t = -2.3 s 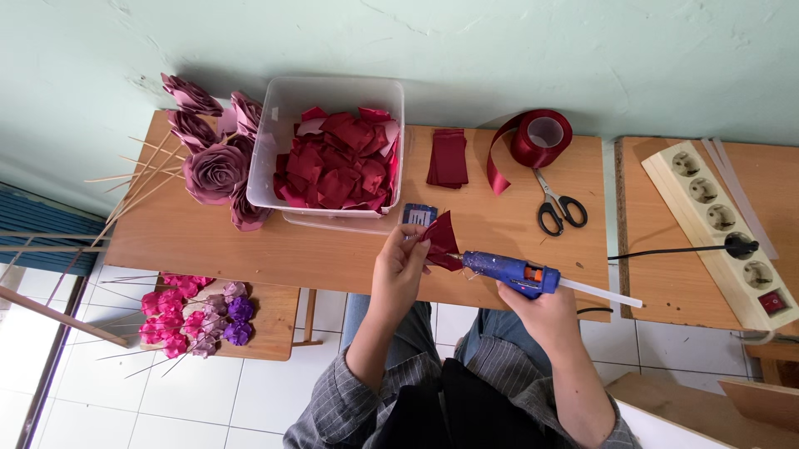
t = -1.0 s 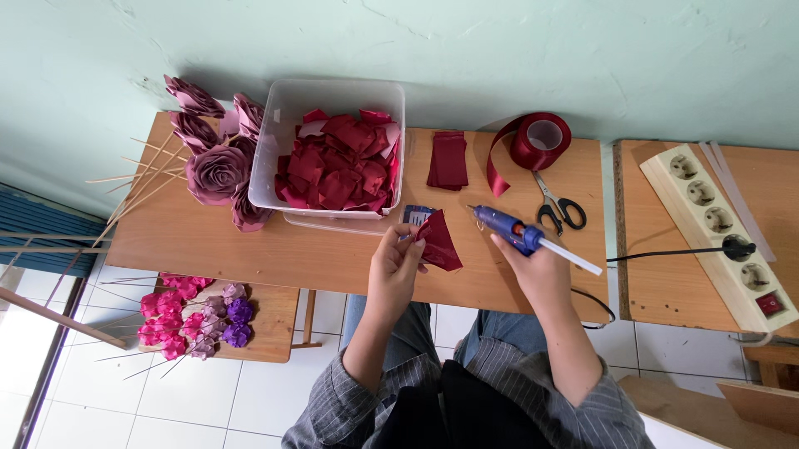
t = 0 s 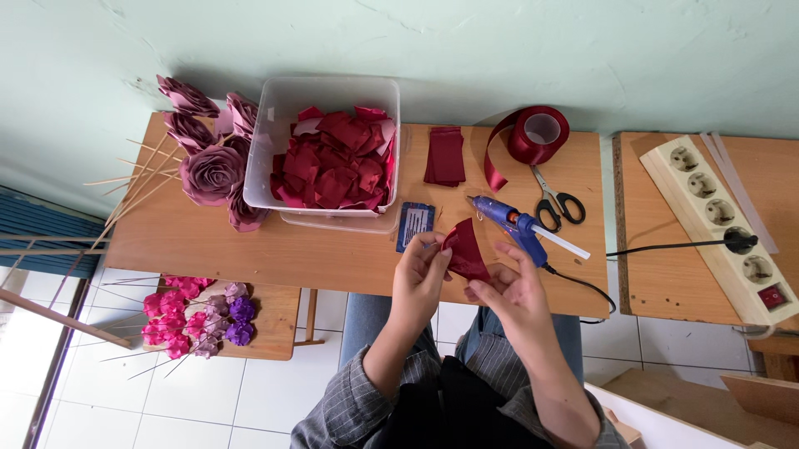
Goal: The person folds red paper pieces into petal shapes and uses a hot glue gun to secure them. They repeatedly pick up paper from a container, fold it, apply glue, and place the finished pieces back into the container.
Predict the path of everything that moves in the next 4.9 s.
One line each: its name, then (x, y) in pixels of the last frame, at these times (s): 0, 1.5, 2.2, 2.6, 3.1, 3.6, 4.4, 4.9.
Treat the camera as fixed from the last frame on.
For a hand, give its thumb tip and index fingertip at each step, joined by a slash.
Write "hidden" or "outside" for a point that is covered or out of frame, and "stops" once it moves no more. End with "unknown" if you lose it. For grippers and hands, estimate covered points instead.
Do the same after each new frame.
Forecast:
left hand: (446, 250)/(448, 243) (478, 285)/(475, 277) (479, 289)/(472, 285) (469, 277)/(458, 276) (465, 272)/(420, 267) (469, 273)/(424, 270) (471, 273)/(433, 255) (464, 269)/(429, 250)
right hand: (474, 288)/(493, 246) (494, 289)/(503, 274) (492, 288)/(497, 281) (485, 277)/(495, 277) (480, 271)/(498, 267) (482, 271)/(506, 260) (485, 269)/(521, 245) (490, 269)/(524, 244)

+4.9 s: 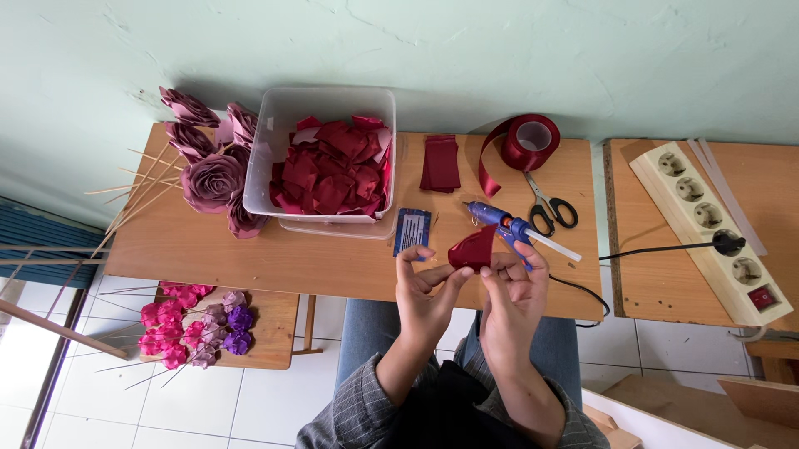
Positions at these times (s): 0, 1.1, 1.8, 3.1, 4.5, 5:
red ribbon petal piece: (473, 249) (476, 253) (484, 252) (491, 262) (486, 257) (470, 258)
left hand: (460, 271)/(425, 252) (463, 277)/(461, 258) (473, 280)/(472, 279) (476, 276)/(442, 255) (476, 291)/(463, 242) (456, 253)/(456, 248)
right hand: (485, 270)/(517, 245) (560, 274)/(490, 241) (485, 287)/(492, 272) (486, 277)/(500, 279) (487, 273)/(518, 263) (481, 271)/(496, 251)

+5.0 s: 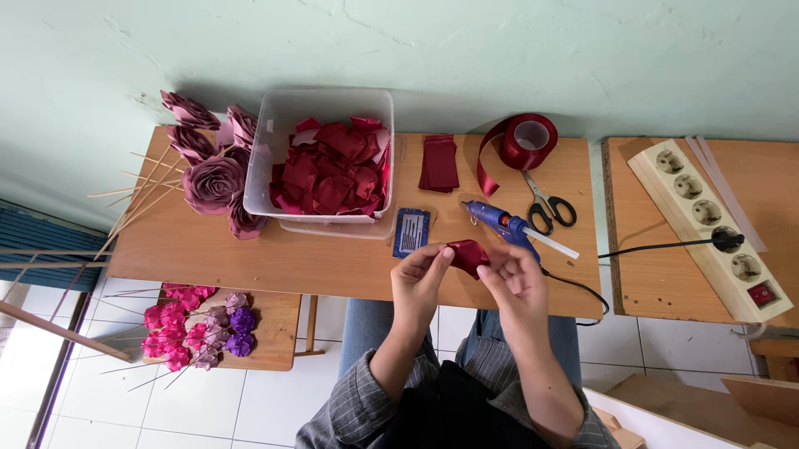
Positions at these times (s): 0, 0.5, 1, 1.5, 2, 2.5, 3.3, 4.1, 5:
blue hot glue gun: (502, 224) (502, 224) (502, 224) (502, 224) (502, 224) (502, 224) (502, 224) (519, 219) (512, 230)
red ribbon petal piece: (467, 256) (468, 257) (443, 244) (344, 177) hidden hidden hidden hidden hidden
red ribbon petal piece: hidden hidden hidden hidden (433, 153) (432, 156) (438, 253) (437, 227) (443, 234)
left hand: (454, 251)/(453, 246) (446, 253)/(450, 246) (393, 246)/(411, 233) (379, 247)/(394, 251) (374, 244)/(393, 249) (375, 244)/(393, 249) (428, 250)/(432, 245) (428, 221)/(430, 217) (433, 223)/(436, 223)
right hand: (479, 268)/(493, 248) (481, 261)/(474, 269) (457, 255)/(459, 256) (359, 176)/(361, 177) (438, 189)/(432, 172) (424, 192)/(427, 198) (478, 275)/(489, 277) (502, 243)/(513, 237) (503, 237)/(515, 250)

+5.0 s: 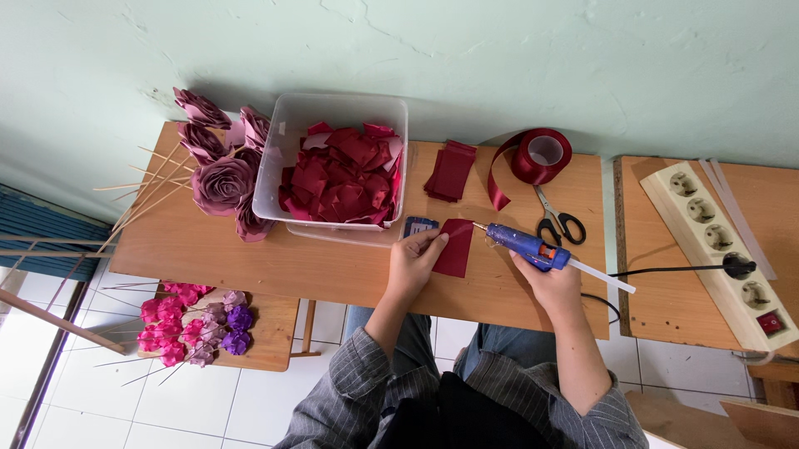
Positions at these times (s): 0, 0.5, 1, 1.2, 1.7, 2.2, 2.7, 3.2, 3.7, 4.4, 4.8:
blue hot glue gun: (523, 246) (520, 245) (518, 263) (515, 265) (514, 265) (512, 264) (503, 262) (512, 235) (520, 241) stops
red ribbon petal piece: (453, 247) (452, 246) (442, 234) (440, 232) (438, 232) (437, 231) (435, 231) (440, 233) (451, 248) (478, 256) (481, 247)
left hand: (443, 235)/(446, 235) (443, 236)/(447, 235) (428, 228)/(431, 228) (425, 227)/(428, 227) (423, 226)/(426, 226) (423, 226)/(427, 225) (418, 227)/(421, 226) (424, 229)/(429, 229) (439, 239)/(442, 246) (461, 270)/(456, 233) (470, 279)/(469, 264)
right hand: (514, 253)/(525, 267) (511, 245)/(526, 260) (504, 263)/(521, 279) (505, 270)/(525, 285) (508, 273)/(527, 287) (508, 278)/(526, 288) (498, 269)/(516, 283) (505, 238)/(525, 250) (525, 297)/(533, 303) (481, 289)/(480, 283) (490, 277)/(490, 272)

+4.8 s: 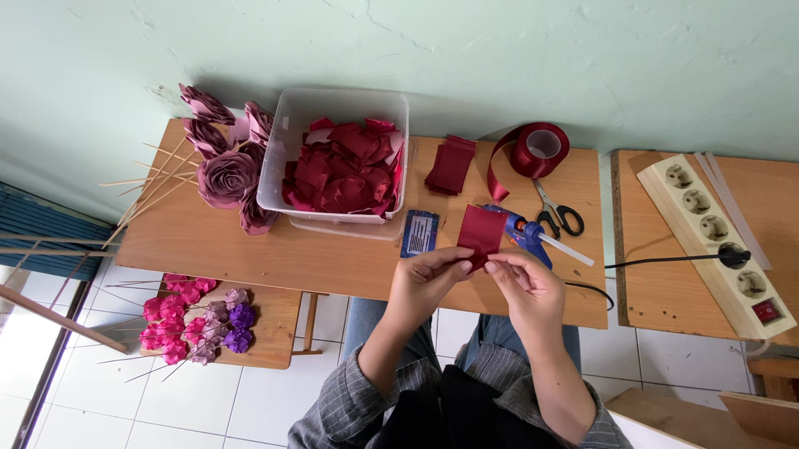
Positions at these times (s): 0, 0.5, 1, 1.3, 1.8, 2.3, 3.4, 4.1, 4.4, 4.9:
red ribbon petal piece: (481, 236) (483, 236) (486, 238) (478, 236) (487, 241) (473, 255) (463, 276) stops
left hand: (470, 267)/(470, 252) (481, 278)/(474, 252) (479, 276)/(476, 254) (477, 270)/(470, 243) (473, 270)/(473, 247) (465, 254)/(455, 230) (458, 255)/(465, 256) (461, 256)/(467, 259) (462, 255)/(469, 259) (470, 256)/(475, 255)
right hand: (489, 264)/(490, 259) (485, 261)/(490, 259) (482, 261)/(495, 255) (489, 258)/(499, 244) (477, 260)/(481, 255) (464, 271)/(464, 267) (481, 268)/(475, 259) (484, 269)/(472, 262) (485, 270)/(471, 261) (476, 271)/(475, 273)

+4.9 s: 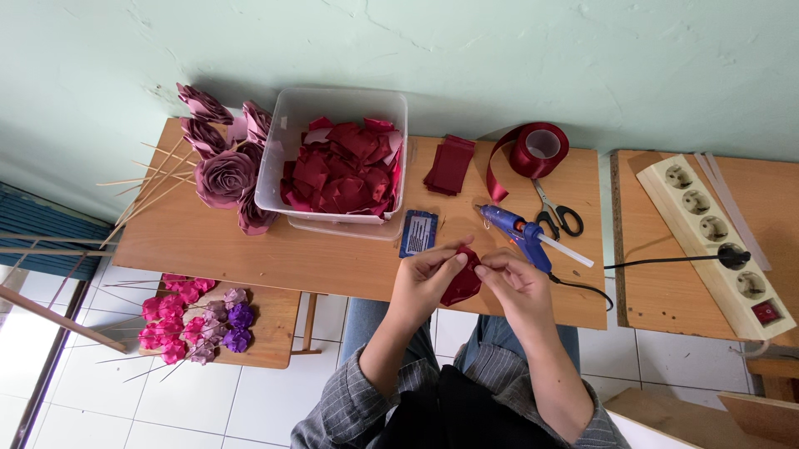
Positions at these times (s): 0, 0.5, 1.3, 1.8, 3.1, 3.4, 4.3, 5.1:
blue hot glue gun: (516, 228) (516, 228) (516, 228) (516, 228) (527, 257) (517, 258) (525, 256) (524, 255)
red ribbon petal piece: (462, 277) (464, 284) (466, 271) (476, 260) (457, 251) stops
left hand: (468, 257)/(474, 255) (475, 265)/(473, 259) (462, 254)/(465, 246) (474, 264)/(469, 253) (445, 251)/(447, 243) stops
right hand: (474, 271)/(474, 274) (470, 274)/(474, 279) (489, 268)/(484, 279) (479, 269)/(480, 273) (513, 270)/(522, 272) (508, 272)/(514, 273) (518, 268)/(528, 287) (517, 270)/(526, 284)

